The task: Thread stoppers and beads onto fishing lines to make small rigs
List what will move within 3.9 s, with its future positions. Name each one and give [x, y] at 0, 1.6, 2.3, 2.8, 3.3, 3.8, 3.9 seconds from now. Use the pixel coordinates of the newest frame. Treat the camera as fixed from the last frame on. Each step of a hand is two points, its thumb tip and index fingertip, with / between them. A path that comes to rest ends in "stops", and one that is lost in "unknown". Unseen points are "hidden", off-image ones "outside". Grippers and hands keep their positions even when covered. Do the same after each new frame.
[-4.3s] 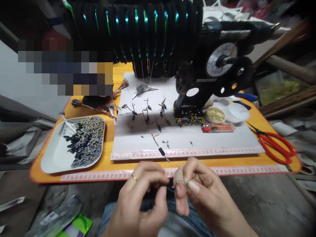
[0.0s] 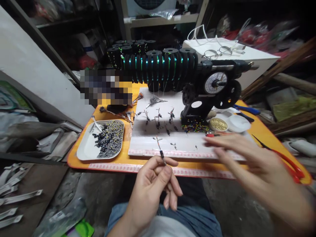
fishing line rig with black sleeve: hidden [140, 137] [139, 157] [141, 151] [144, 145] [143, 152] [143, 152]
left hand: [171, 165]/[174, 166] [127, 112]/[134, 117] unknown

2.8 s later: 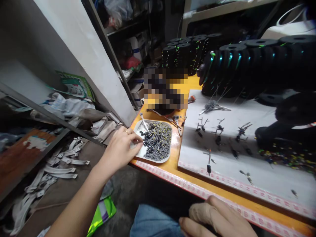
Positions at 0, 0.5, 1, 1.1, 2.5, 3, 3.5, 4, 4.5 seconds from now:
fishing line rig with black sleeve: [202, 169] [212, 165] [211, 174] [211, 174] hidden hidden hidden [209, 159] [206, 159]
left hand: [140, 142]/[141, 143] [189, 195]/[190, 190] [199, 215]/[201, 219] [200, 216]/[201, 220] unknown

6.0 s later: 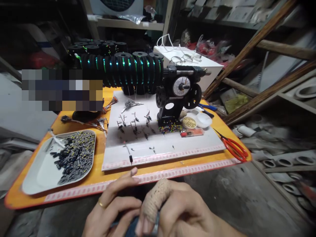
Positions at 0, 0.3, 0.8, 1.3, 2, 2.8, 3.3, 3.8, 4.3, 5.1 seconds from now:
fishing line rig with black sleeve: [131, 159] [137, 160] [95, 180] [105, 168] [128, 157] [127, 156] [117, 166] [103, 172] [104, 166] [111, 166]
left hand: [130, 204]/[138, 207] [129, 199]/[136, 198] [126, 195]/[129, 197] [129, 204]/[116, 192] [128, 218]/[151, 195] [122, 188]/[107, 177] [137, 185]/[142, 178] [120, 193]/[123, 195] [119, 182]/[121, 183] [124, 179]/[124, 182]
right hand: [163, 231]/outside [143, 209]/[142, 206] [132, 193]/[140, 188] [128, 194]/[139, 189] [127, 191]/[135, 185] [148, 183]/[143, 182] [148, 178]/[149, 174] [147, 191]/[125, 193] [153, 183]/[141, 186] [135, 177]/[124, 174]

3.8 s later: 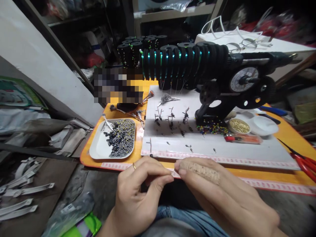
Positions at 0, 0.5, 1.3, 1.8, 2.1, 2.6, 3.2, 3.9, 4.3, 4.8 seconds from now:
fishing line rig with black sleeve: [151, 155] [149, 151] [158, 152] [160, 151] [155, 153] [160, 151] [156, 152] [156, 148] [164, 150] [159, 151]
small gold bead: hidden hidden hidden hidden hidden [167, 165] [169, 166] [172, 166] [174, 171] [172, 168]
left hand: [165, 178]/[171, 180] [162, 169]/[167, 170] [170, 167]/[172, 170] [168, 168]/[171, 171] [166, 173]/[174, 171] [167, 169]/[164, 173] [163, 170]/[165, 171] [168, 170]/[169, 169] [172, 173]/[174, 173] [171, 171]/[173, 170]
right hand: [194, 185]/[177, 179] [196, 179]/[187, 179] [180, 169]/[173, 163] [177, 176]/[172, 179] [180, 169]/[174, 176] [175, 171]/[167, 167] [178, 165]/[175, 167] [177, 168]/[174, 170] [175, 171]/[178, 178] [184, 172]/[175, 170]

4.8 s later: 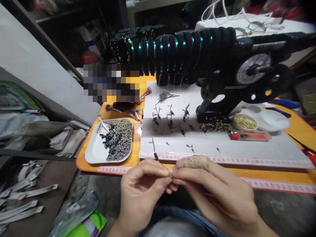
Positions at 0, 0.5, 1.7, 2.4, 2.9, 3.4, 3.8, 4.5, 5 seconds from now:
fishing line rig with black sleeve: [156, 156] [160, 143] [150, 135] [153, 136] [154, 136] [154, 136] [154, 136] [153, 136] [165, 142]
left hand: [170, 179]/[172, 178] [159, 174]/[166, 169] [142, 152]/[144, 154] [143, 151]/[144, 154] [143, 150]/[143, 154] [142, 150]/[143, 154] [142, 150]/[143, 155] [142, 151]/[144, 154] [150, 187]/[158, 191]
right hand: [185, 178]/[174, 178] [179, 169]/[176, 175] [159, 154]/[157, 155] [167, 156]/[166, 156] [168, 157]/[167, 156] [169, 157]/[168, 157] [168, 157]/[166, 156] [168, 156]/[165, 157] [175, 168]/[178, 173]

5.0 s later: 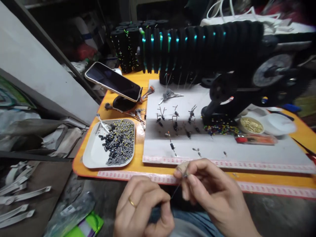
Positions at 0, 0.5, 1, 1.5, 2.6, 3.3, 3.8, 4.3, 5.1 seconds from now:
red-handled scissors: [311, 155] [311, 155] [311, 155] [311, 155] outside hidden hidden outside outside
fishing line rig with black sleeve: [172, 146] [186, 167] [175, 161] [176, 163] [186, 164] [188, 165] [184, 164] [185, 167] [186, 152]
small gold bead: hidden hidden hidden hidden [205, 229] [198, 225] [193, 221] hidden hidden
left hand: [157, 196]/[168, 202] [197, 183]/[204, 195] [196, 192]/[210, 200] [202, 172]/[205, 180] [196, 178]/[211, 189] [200, 183]/[216, 199] [193, 179]/[211, 195] [199, 185]/[211, 199] [181, 211]/[189, 218]
right hand: [185, 175]/[188, 180] [202, 211]/[200, 211] [202, 212]/[197, 208] [211, 228]/outside outside/[213, 225] unknown

